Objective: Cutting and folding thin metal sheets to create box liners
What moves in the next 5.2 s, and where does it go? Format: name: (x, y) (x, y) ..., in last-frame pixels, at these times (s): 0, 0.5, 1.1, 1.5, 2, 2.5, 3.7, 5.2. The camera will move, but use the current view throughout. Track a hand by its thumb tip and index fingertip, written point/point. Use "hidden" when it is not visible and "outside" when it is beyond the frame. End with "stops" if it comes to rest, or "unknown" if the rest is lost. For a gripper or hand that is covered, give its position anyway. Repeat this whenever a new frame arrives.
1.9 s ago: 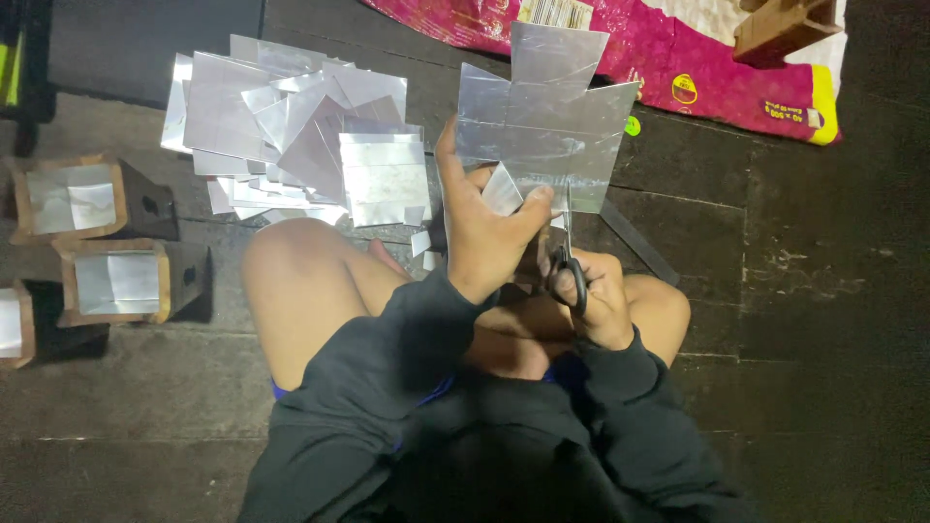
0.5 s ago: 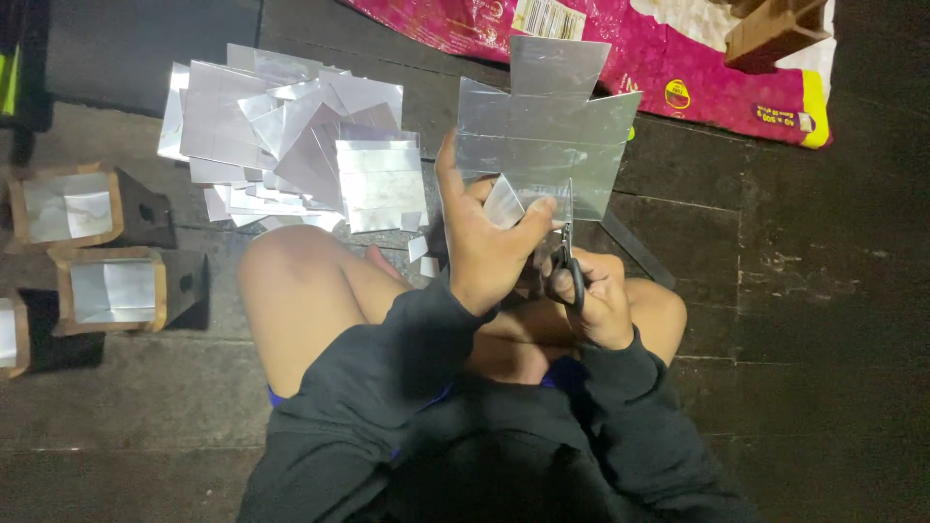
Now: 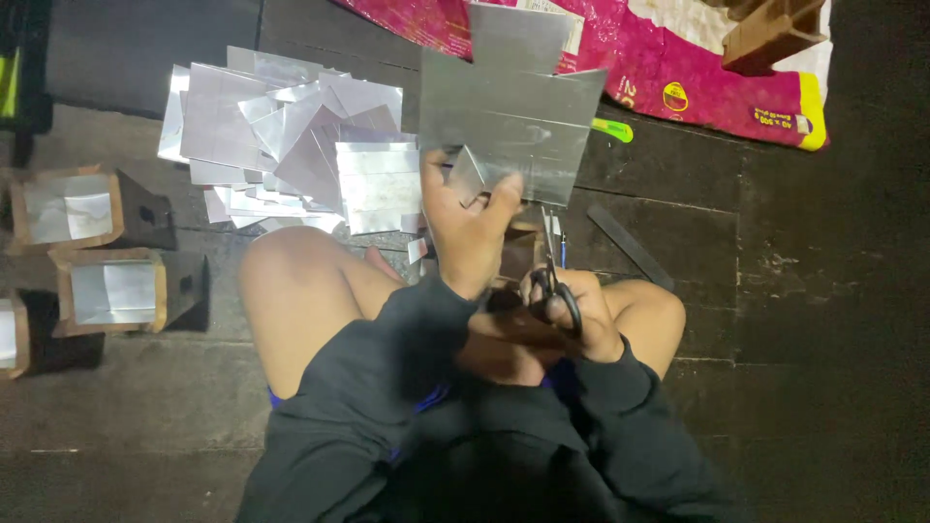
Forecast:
cross-shaped metal sheet: (509, 116) (571, 133) (582, 131) (578, 131) (589, 137) (590, 136) (602, 159) (600, 178)
black-handled scissors: (552, 276) (556, 265) (559, 264) (557, 264) (562, 261) (566, 258) (657, 219) (673, 237)
small metal offcut: (466, 174) (500, 135) (511, 136) (506, 136) (514, 142) (517, 144) (530, 129) hidden
left hand: (522, 179)/(461, 143) (534, 193)/(497, 141) (538, 186)/(531, 177) (533, 187)/(524, 177) (540, 193)/(530, 189) (542, 194)/(533, 192) (537, 197)/(533, 177) (506, 158)/(474, 102)
right hand: (551, 300)/(538, 310) (555, 286)/(546, 305) (553, 278)/(541, 297) (544, 282)/(536, 295) (550, 273)/(548, 298) (554, 271)/(549, 289) (598, 216)/(656, 193) (620, 238)/(672, 220)

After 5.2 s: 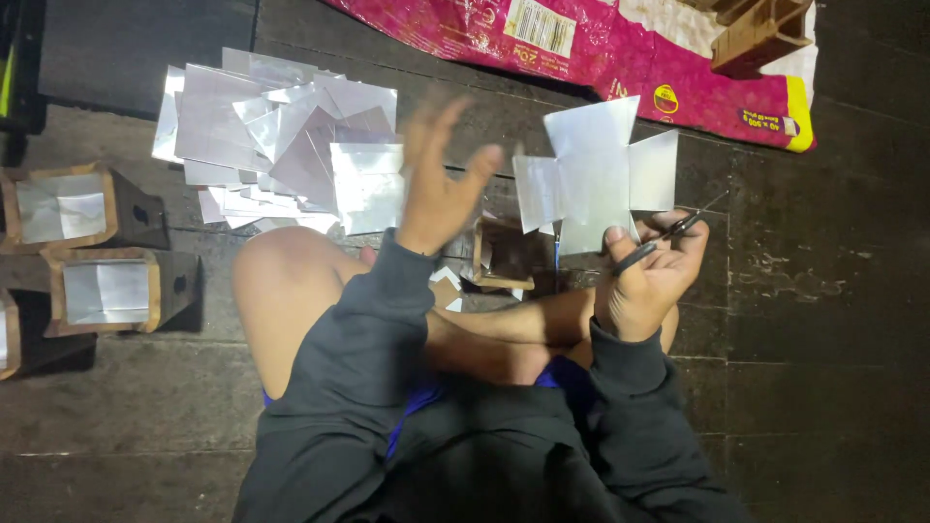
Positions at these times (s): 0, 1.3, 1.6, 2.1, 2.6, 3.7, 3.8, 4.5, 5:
cross-shaped metal sheet: (596, 177) (410, 109) (406, 105) (388, 106) (405, 108) (448, 99) (458, 101) (496, 115) (526, 154)
black-handled scissors: (668, 235) (552, 251) (546, 245) (551, 258) hidden hidden hidden hidden hidden
unlined wooden box: (507, 254) (507, 254) (507, 254) (507, 254) (500, 250) (516, 229) stops
small brown square template: (443, 292) (443, 292) (443, 292) (443, 292) (443, 292) (446, 298) (442, 288) (564, 240) (531, 175)
left hand: (503, 158)/(471, 102) (392, 128)/(382, 109) (384, 124)/(385, 116) (377, 130)/(374, 113) (384, 124)/(380, 109) (408, 131)/(414, 110) (423, 130)/(419, 144) (474, 144)/(465, 151) (531, 191)/(516, 165)
right hand: (616, 237)/(667, 219) (567, 248)/(573, 252) (562, 242)/(573, 248) (559, 255)/(575, 254) (512, 256)/(522, 227) (446, 298)/(433, 289) (449, 301)/(434, 280) (560, 237)/(559, 219) (540, 181)/(603, 162)

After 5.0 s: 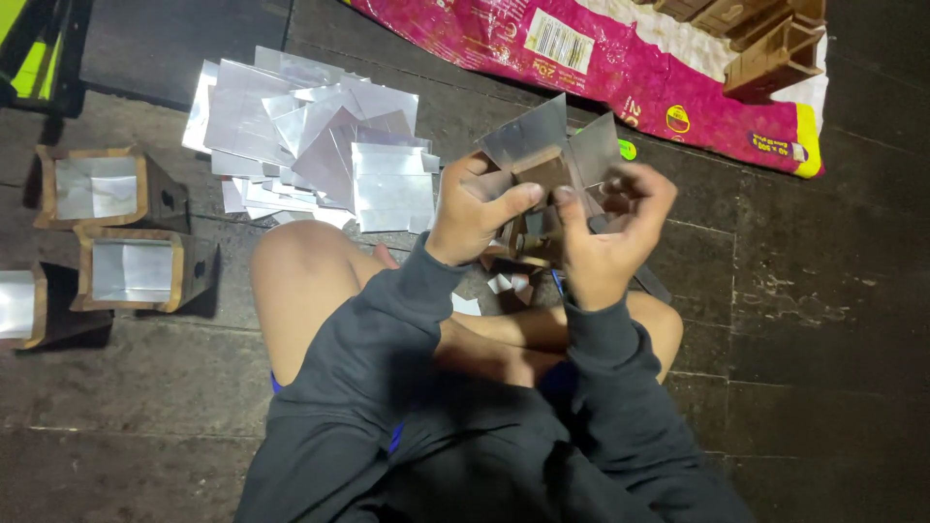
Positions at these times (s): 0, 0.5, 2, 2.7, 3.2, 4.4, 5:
cross-shaped metal sheet: (545, 157) (553, 164) (551, 175) (557, 214) (584, 202) (578, 205) (575, 186)
small brown square template: (549, 177) (551, 185) (558, 197) (565, 209) (571, 198) (576, 203) (564, 184)
left hand: (550, 192)/(535, 167) (565, 193)/(535, 187) (566, 208)/(532, 206) (546, 209)/(536, 167) (566, 214)/(552, 167) (575, 218)/(560, 178) (549, 186)/(540, 137)
right hand: (558, 183)/(618, 166) (577, 195)/(607, 180) (579, 212)/(598, 223) (578, 211)/(609, 177) (580, 208)/(616, 200) (597, 202)/(609, 217) (555, 224)/(601, 187)

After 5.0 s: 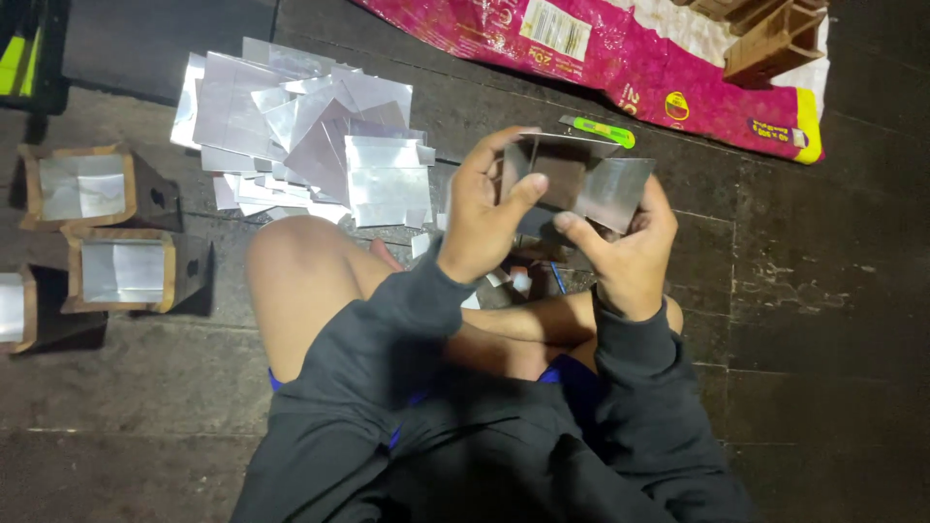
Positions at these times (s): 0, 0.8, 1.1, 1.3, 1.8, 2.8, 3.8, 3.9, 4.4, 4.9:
cross-shaped metal sheet: (570, 180) (561, 190) (558, 190) (558, 190) (549, 192) (564, 196) (583, 181) stops
small brown square template: (558, 179) (550, 191) (549, 189) (549, 190) (550, 192) (545, 197) (559, 188) stops
left hand: (543, 181)/(533, 131) (532, 195)/(527, 155) (533, 192)/(525, 155) (534, 193)/(525, 154) (537, 196)/(531, 164) (532, 202)/(518, 171) (562, 206)/(554, 164) stops
right hand: (549, 219)/(596, 181) (547, 213)/(574, 202) (552, 209)/(578, 204) (551, 209)/(574, 206) (568, 203)/(583, 223) (560, 214)/(590, 176) (575, 188)/(611, 172) (578, 184)/(613, 169) (578, 186)/(612, 177) (580, 190)/(612, 180)

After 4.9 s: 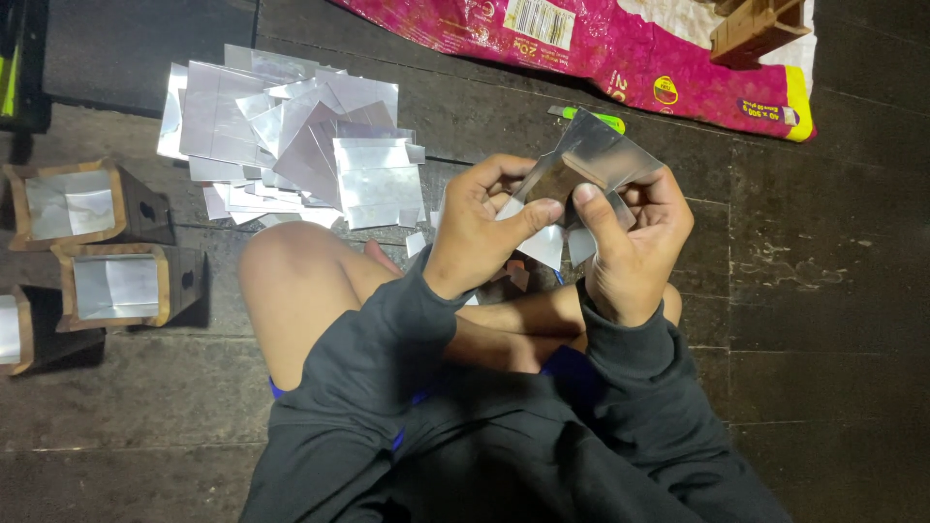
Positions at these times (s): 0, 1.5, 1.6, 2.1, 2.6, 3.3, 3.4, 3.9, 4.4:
cross-shaped metal sheet: (578, 177) (517, 243) (522, 242) (533, 256) (527, 260) (544, 252) (545, 252) (559, 255) (639, 297)
left hand: (561, 202)/(547, 163) (503, 245)/(504, 213) (505, 246)/(508, 208) (503, 261)/(506, 211) (498, 258)/(523, 235) (537, 254)/(553, 214) (526, 235)/(536, 212) (535, 235)/(559, 221) (635, 353)/(644, 276)
right hand: (573, 183)/(606, 172) (535, 253)/(545, 235) (533, 253)/(543, 238) (547, 258)/(552, 255) (549, 264)/(547, 244) (564, 244)/(569, 229) (572, 262)/(601, 222) (574, 335)/(620, 300) (624, 302)/(641, 292)

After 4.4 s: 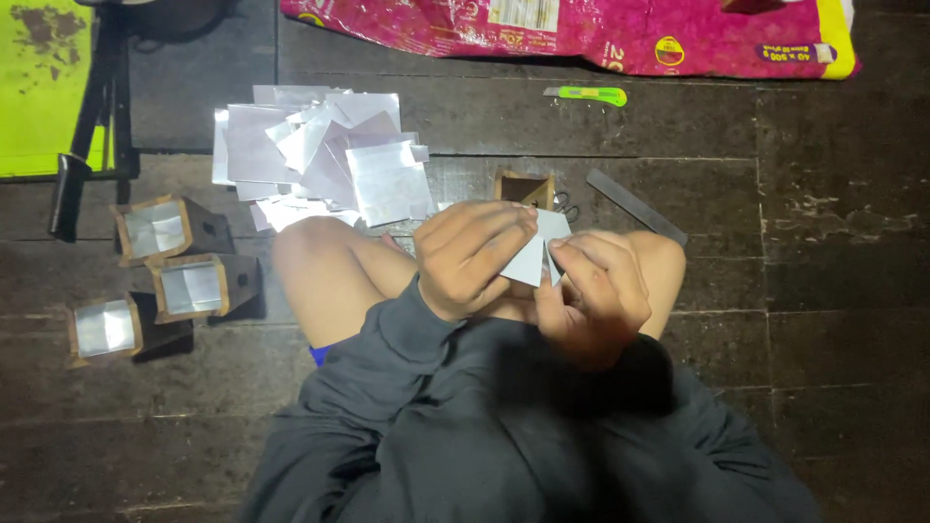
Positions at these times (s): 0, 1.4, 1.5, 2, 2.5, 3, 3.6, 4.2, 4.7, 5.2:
cross-shaped metal sheet: (538, 247) (519, 228) (519, 225) (515, 215) (554, 219) (573, 242) (564, 234) (568, 229) (562, 228) (554, 221)
left hand: (514, 292)/(542, 227) (504, 271)/(522, 199) (513, 261)/(522, 195) (519, 222)/(512, 183) (529, 255)/(516, 189) (562, 244)/(570, 221) (553, 226)/(554, 209) (555, 233)/(556, 214) (544, 223)/(559, 211) (537, 232)/(542, 213)
right hand: (535, 255)/(550, 244) (534, 242)/(538, 243) (535, 232)/(536, 239) (529, 231)/(532, 235) (556, 220)/(583, 198) (580, 281)/(599, 212) (570, 270)/(590, 213) (573, 251)/(595, 207) (564, 234)/(580, 205) (555, 236)/(578, 196)

